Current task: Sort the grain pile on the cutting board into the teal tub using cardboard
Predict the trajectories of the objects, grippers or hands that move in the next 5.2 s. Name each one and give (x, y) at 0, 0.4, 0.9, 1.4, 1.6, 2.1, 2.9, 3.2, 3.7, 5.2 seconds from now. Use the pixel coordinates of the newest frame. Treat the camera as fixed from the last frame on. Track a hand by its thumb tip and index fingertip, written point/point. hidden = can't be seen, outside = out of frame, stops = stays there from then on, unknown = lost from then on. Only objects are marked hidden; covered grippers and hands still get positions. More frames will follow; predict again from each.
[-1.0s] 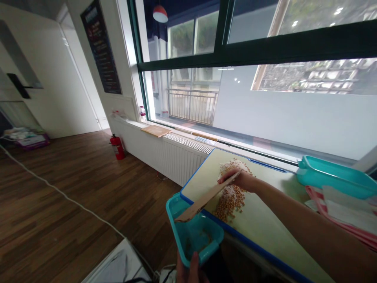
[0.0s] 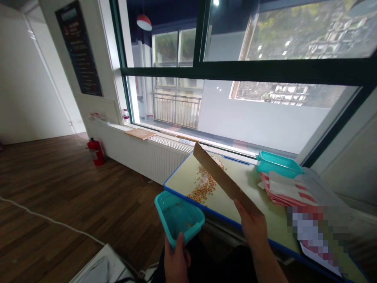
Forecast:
brown cardboard sheet: (224, 181) (220, 184) (222, 189) (235, 191) (231, 190) (231, 192) (227, 185) (214, 182) (204, 177) (190, 175)
small teal plastic tub: (179, 217) (182, 218) (190, 223) stops
left hand: (181, 231)/(177, 231) (184, 234)/(181, 231) (193, 239)/(186, 232) (194, 240)/(191, 240) (186, 236)/(192, 238) (182, 236)/(183, 234) (184, 226)/(186, 228) (187, 227)/(188, 226) (186, 224)/(187, 226) (186, 226)/(189, 240)
right hand: (235, 200)/(234, 194) (237, 203)/(234, 197) (234, 216)/(231, 210) (246, 221)/(246, 210) (245, 220)/(246, 208) (243, 217)/(244, 206) (242, 209)/(241, 201) (231, 200)/(228, 200) (223, 192)/(219, 190) (202, 167)/(203, 167)

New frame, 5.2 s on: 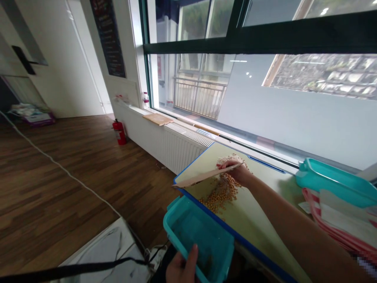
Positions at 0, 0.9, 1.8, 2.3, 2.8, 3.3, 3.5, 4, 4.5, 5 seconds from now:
brown cardboard sheet: (206, 176) (219, 198) (232, 221) (240, 229) (255, 209) (298, 177) (341, 231) (307, 236) (272, 227) (256, 224)
small teal plastic tub: (199, 237) (218, 247) (220, 252) (219, 250) (216, 247) (206, 237) (204, 236) (202, 238) stops
pile of mixed grains: (224, 187) (240, 185) (241, 173) (244, 174) (247, 195) (247, 195) (247, 195) (247, 195) (247, 195) (240, 192)
left hand: (194, 243)/(197, 258) (212, 248)/(211, 252) (214, 255)/(215, 262) (217, 260)/(217, 258) (212, 248)/(211, 261) (204, 238)/(200, 256) (201, 236)/(196, 253) (200, 240)/(194, 259) stops
right hand: (224, 170)/(224, 170) (240, 181)/(235, 180) (244, 185)/(240, 186) (247, 186)/(242, 187) (263, 175)/(260, 177) (330, 217)/(327, 209) outside/(349, 281) outside (275, 277)/(263, 266) (251, 275)/(247, 254)

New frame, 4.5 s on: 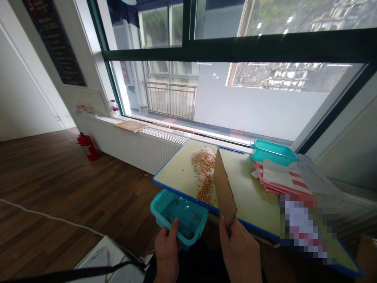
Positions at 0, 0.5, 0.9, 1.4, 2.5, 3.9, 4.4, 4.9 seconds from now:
brown cardboard sheet: (224, 189) (212, 189) (206, 190) (199, 190) (167, 172) hidden (193, 204) (217, 184)
small teal plastic tub: (179, 217) (179, 217) (178, 217) (176, 214) (171, 209) (190, 219) (193, 220) (196, 222)
pile of mixed grains: (204, 171) (200, 171) (193, 171) (190, 170) (194, 171) hidden (207, 167) (205, 169)
left hand: (177, 219)/(176, 235) (178, 220)/(177, 233) (178, 218)/(177, 231) (177, 215)/(177, 228) (166, 208)/(168, 218) (190, 219)/(189, 228) unknown
right hand: (224, 218)/(222, 217) (207, 220)/(209, 212) (200, 220)/(203, 213) (192, 219)/(193, 228) (181, 159)/(180, 159) unknown

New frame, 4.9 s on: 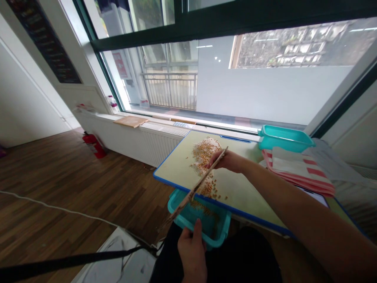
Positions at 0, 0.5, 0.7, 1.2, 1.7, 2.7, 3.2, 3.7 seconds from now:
brown cardboard sheet: (221, 178) (247, 155) (271, 187) (235, 188) (213, 190) (209, 176) (152, 170) (175, 176)
small teal plastic tub: (200, 217) (192, 216) (191, 216) (188, 216) (186, 215) (181, 211) (176, 206) (177, 206)
pile of mixed grains: (204, 163) (201, 166) (201, 166) (201, 166) (195, 166) (185, 167) (185, 167) (189, 163)
left hand: (198, 218)/(197, 236) (192, 222)/(191, 238) (191, 222)/(190, 237) (187, 220)/(187, 236) (184, 220)/(186, 235) (178, 212)/(180, 226) (171, 210)/(177, 218) (173, 208)/(177, 217)

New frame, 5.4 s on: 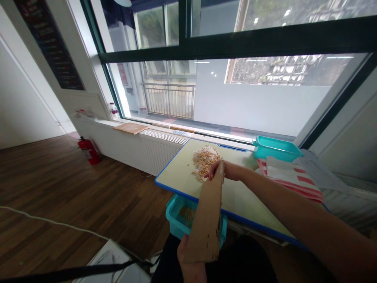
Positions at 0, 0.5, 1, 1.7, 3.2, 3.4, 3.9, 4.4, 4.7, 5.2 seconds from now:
brown cardboard sheet: (207, 212) (218, 185) (271, 199) (221, 195) (187, 189) (195, 189) (165, 154) (163, 175) (174, 194) (184, 206)
small teal plastic tub: (196, 222) (194, 223) (197, 223) (195, 222) (181, 214) (181, 216) (184, 215) (182, 214) (184, 217) (188, 218)
pile of mixed grains: (206, 163) (203, 164) (203, 164) (203, 164) (181, 167) (181, 166) (181, 166) (190, 166) (196, 168) (206, 161)
left hand: (198, 198)/(195, 195) (195, 223)/(199, 238) (197, 225)/(197, 245) (197, 225)/(196, 245) (186, 219)/(186, 234) (184, 219)/(185, 235) (182, 218)/(183, 236) (180, 215)/(182, 232) (183, 220)/(183, 233) (187, 222)/(185, 236)
right hand: (214, 178)/(212, 178) (246, 163)/(244, 163) (271, 236)/(267, 236) (227, 236)/(216, 221) (190, 222)/(188, 227) (198, 216)/(201, 231) (181, 148)/(182, 145) (176, 158)/(179, 156) (188, 166)/(190, 165) (198, 175)/(198, 173)

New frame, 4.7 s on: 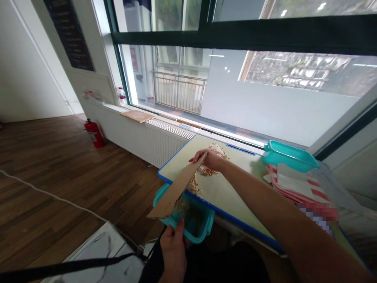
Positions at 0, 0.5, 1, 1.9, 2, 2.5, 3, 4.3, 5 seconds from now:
brown cardboard sheet: (177, 189) (187, 204) (217, 199) (281, 189) (271, 197) (227, 184) (213, 185) (184, 133) (183, 178)
pile of mixed grains: (207, 167) (218, 160) (215, 162) (211, 164) (211, 164) (211, 164) (206, 165) stops
left hand: (184, 217)/(182, 230) (188, 220)/(184, 233) (190, 222)/(186, 236) (189, 222)/(187, 241) (189, 223)/(186, 243) (186, 220)/(186, 239) (184, 218)/(183, 234) (181, 215)/(180, 231) (177, 212)/(179, 223)
right hand: (195, 162)/(196, 161) (205, 173)/(206, 171) unknown

